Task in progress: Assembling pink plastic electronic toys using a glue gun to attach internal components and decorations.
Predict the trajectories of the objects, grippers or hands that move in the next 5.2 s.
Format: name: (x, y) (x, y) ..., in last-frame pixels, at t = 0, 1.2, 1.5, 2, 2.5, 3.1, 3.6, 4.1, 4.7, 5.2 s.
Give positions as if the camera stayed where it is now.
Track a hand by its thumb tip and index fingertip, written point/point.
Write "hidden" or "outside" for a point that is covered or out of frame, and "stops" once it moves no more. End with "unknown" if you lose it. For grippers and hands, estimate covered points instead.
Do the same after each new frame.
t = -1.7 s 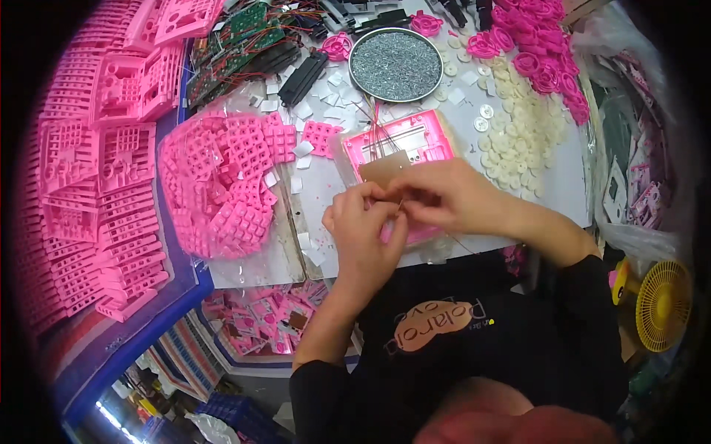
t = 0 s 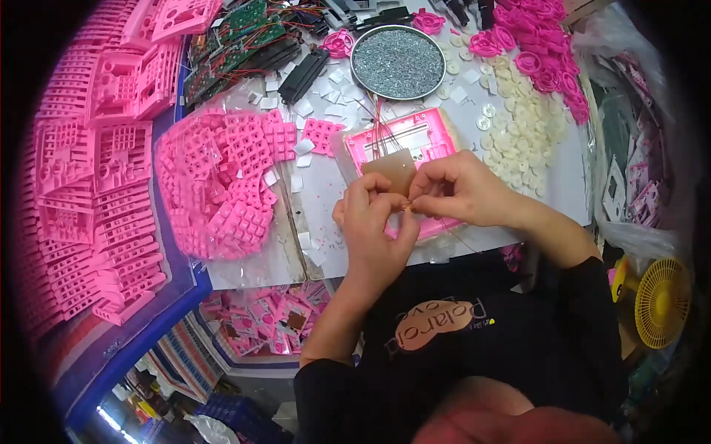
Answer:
left hand: (406, 216)/(400, 205) (390, 207)/(392, 200) (390, 215)/(389, 209) (351, 190)/(344, 184) (357, 243)/(354, 249) (391, 236)/(392, 223) (389, 206)/(376, 197) (396, 207)/(383, 198) (438, 230)/(441, 219) (437, 232)/(439, 222)
right hand: (419, 204)/(416, 199) (413, 225)/(410, 217) (417, 225)/(408, 213) (423, 235)/(409, 220) (418, 237)/(400, 214) (434, 233)/(425, 215) (435, 252)/(438, 237) (462, 226)/(465, 217) (465, 221)/(468, 213) (466, 229)/(466, 222)

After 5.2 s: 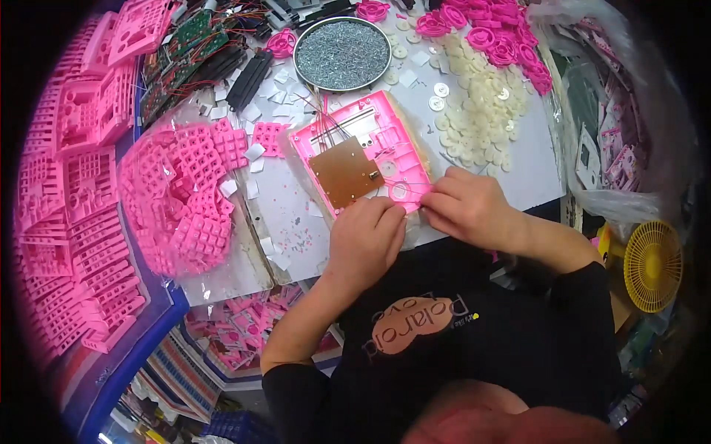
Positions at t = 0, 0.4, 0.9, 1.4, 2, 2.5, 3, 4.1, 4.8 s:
left hand: (400, 221)/(400, 211) (402, 225)/(411, 207) (402, 236)/(419, 208) (399, 236)/(419, 209) (407, 229)/(423, 204) (328, 132)/(303, 107) (332, 132)/(322, 122) (356, 151)/(356, 143) (352, 138)/(342, 134)
right hand: (431, 215)/(429, 207) (430, 205)/(423, 198) (460, 224)/(429, 193) (437, 203)/(433, 191) (375, 144)/(373, 124) (341, 144)/(342, 128) (345, 123)/(329, 112) (385, 170)/(387, 161) (379, 152)/(370, 138)

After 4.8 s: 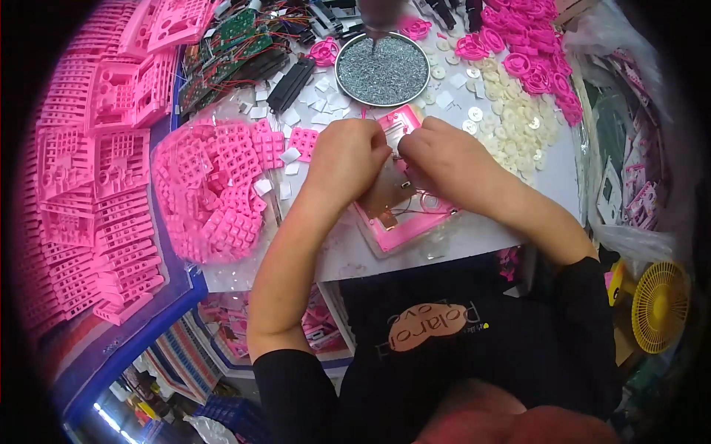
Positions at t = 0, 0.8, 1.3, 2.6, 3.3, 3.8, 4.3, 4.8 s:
black and grey plastic mechanism: hidden hidden hidden hidden (372, 21) (382, 18) (395, 166) (388, 175)
bunch of thin red and black wires: hidden hidden hidden (369, 150) (382, 163) (380, 167) (366, 159) (367, 161)
left hand: (387, 153)/(377, 148) (385, 144)/(376, 143) (388, 144)/(380, 142) (369, 158)/(368, 135) (382, 174)/(385, 171) (373, 175)/(373, 169) (363, 167)/(359, 165) (363, 167)/(360, 167)
right hand: (411, 169)/(404, 155) (413, 169)/(409, 162) (415, 170)/(406, 155) (412, 169)/(405, 153) (407, 181)/(390, 149) (388, 28)/(375, 15) (422, 177)/(409, 142) (395, 194)/(383, 153)

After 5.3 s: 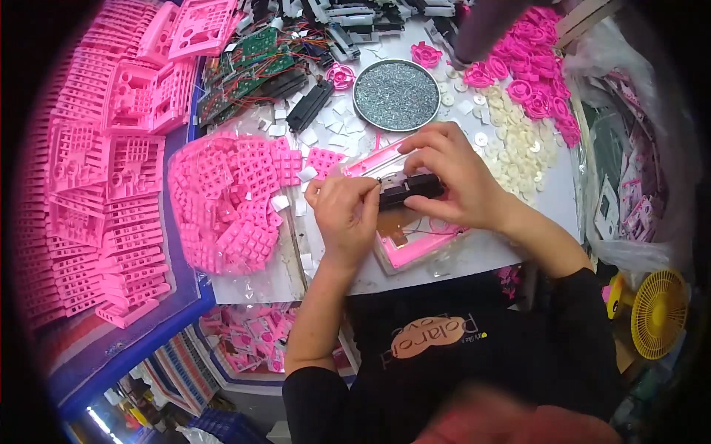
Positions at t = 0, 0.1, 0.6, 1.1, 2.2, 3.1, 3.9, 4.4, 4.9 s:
black and grey plastic mechanism: (409, 190) (406, 196) (409, 193) (406, 201) (397, 206) (417, 193) (420, 186) (408, 198) (409, 204)
dark electric screwdriver: (489, 24) (489, 24) (489, 24) (489, 24) (489, 24) (489, 24) (594, 187) (570, 184) (545, 181)
left hand: (377, 188)/(374, 188) (378, 188)/(375, 188) (381, 190)/(378, 188) (379, 196)/(381, 188) (389, 194)/(384, 188) (389, 102)/(379, 101) (414, 208)/(413, 202) (413, 214)/(396, 188) (405, 219)/(391, 194)
right hand: (412, 202)/(410, 170) (408, 205)/(405, 176) (418, 194)/(408, 162) (425, 209)/(403, 180) (424, 210)/(413, 192) (612, 76)/(614, 63) (492, 233)/(482, 160) (449, 223)/(441, 172) (411, 207)/(408, 175)

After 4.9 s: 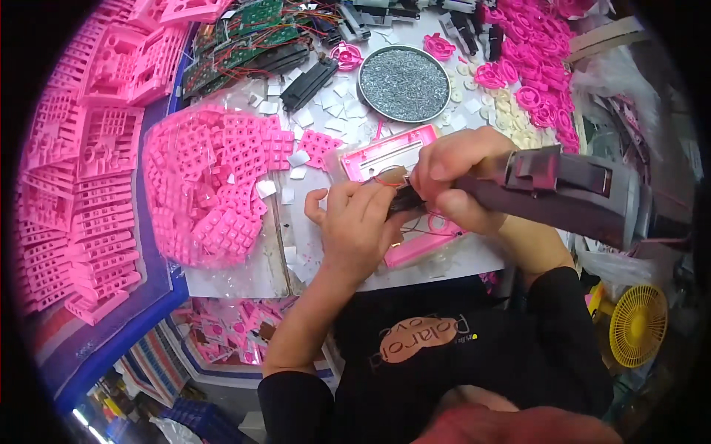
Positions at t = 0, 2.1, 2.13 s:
black and grey plastic mechanism: (404, 199) (385, 152) (385, 151)
dark electric screwdriver: (561, 194) (592, 74) (592, 74)
left hand: (403, 216)/(392, 187) (380, 89)/(375, 84) (383, 89)/(378, 84)
right hand: (431, 208)/(432, 171) (413, 165)/(411, 142) (414, 164)/(412, 141)

